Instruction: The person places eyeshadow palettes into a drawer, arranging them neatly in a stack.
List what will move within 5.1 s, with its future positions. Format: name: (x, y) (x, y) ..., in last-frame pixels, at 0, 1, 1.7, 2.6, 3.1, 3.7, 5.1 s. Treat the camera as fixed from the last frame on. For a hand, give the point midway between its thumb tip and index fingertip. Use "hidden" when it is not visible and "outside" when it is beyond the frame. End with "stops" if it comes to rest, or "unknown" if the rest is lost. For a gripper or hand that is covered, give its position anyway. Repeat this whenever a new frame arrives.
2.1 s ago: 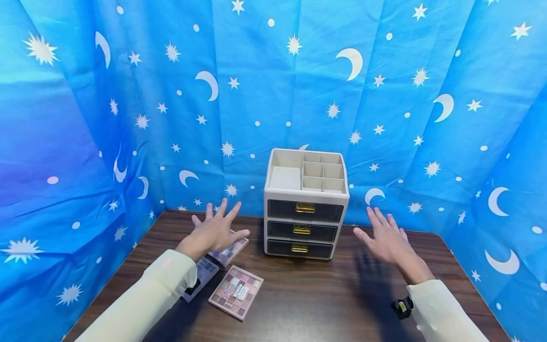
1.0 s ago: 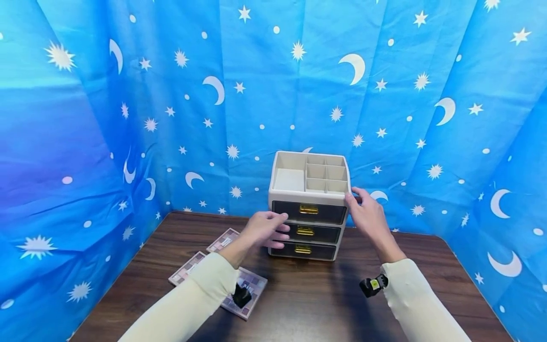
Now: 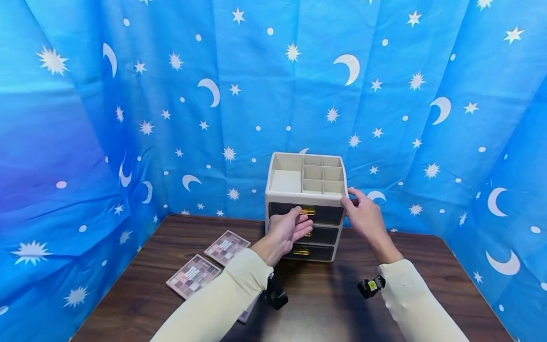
clear gray drawer with gold handle: (307, 212) (307, 218) (306, 231) (306, 241) stops
pink eyeshadow palette: (247, 312) (247, 312) (247, 312) (247, 312) (247, 312) (242, 291) (227, 245)
left hand: (289, 209) (291, 219) (289, 235) (286, 264) (240, 279) (239, 296) (220, 249)

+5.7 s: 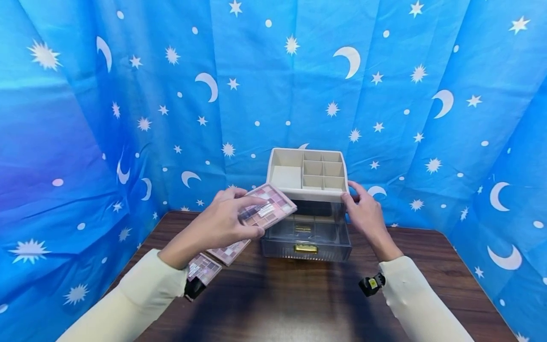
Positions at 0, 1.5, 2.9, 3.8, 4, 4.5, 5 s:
pink eyeshadow palette: (266, 209) (302, 231) stops
pink eyeshadow palette: (201, 272) (201, 272) (198, 272) (215, 236) (223, 224) (265, 218) (292, 221)
left hand: (253, 215) (255, 215) (190, 277) (207, 241) (213, 230) (248, 225) (277, 225)

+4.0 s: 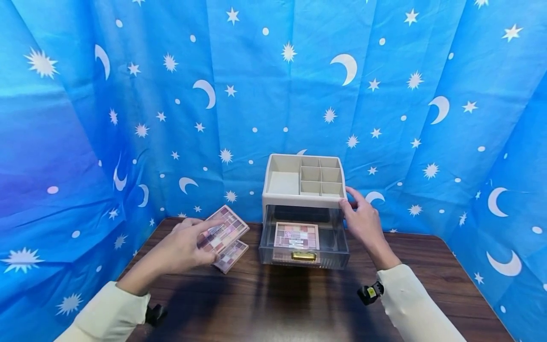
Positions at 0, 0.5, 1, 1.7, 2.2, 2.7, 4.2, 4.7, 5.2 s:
pink eyeshadow palette: (220, 231) (262, 225) (289, 227) (290, 239) (290, 239) (290, 239) (290, 239) (290, 239) hidden
pink eyeshadow palette: (228, 254) (228, 254) (228, 254) (228, 254) (228, 254) (226, 248) (237, 202) (288, 223) (295, 233)
left hand: (211, 236) (246, 232) (275, 231) (239, 213) (224, 246) (222, 257) (226, 210) (272, 230) (282, 226)

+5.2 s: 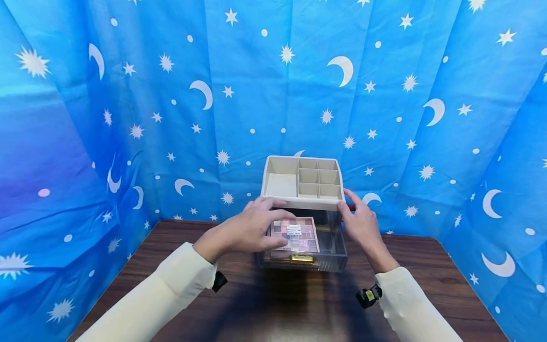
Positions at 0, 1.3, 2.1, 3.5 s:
clear gray drawer with gold handle: (303, 247) (303, 247) (303, 246) (302, 226)
pink eyeshadow palette: (293, 236) (294, 235) (294, 235) (294, 220)
left hand: (280, 229) (286, 259) (286, 258) (291, 229)

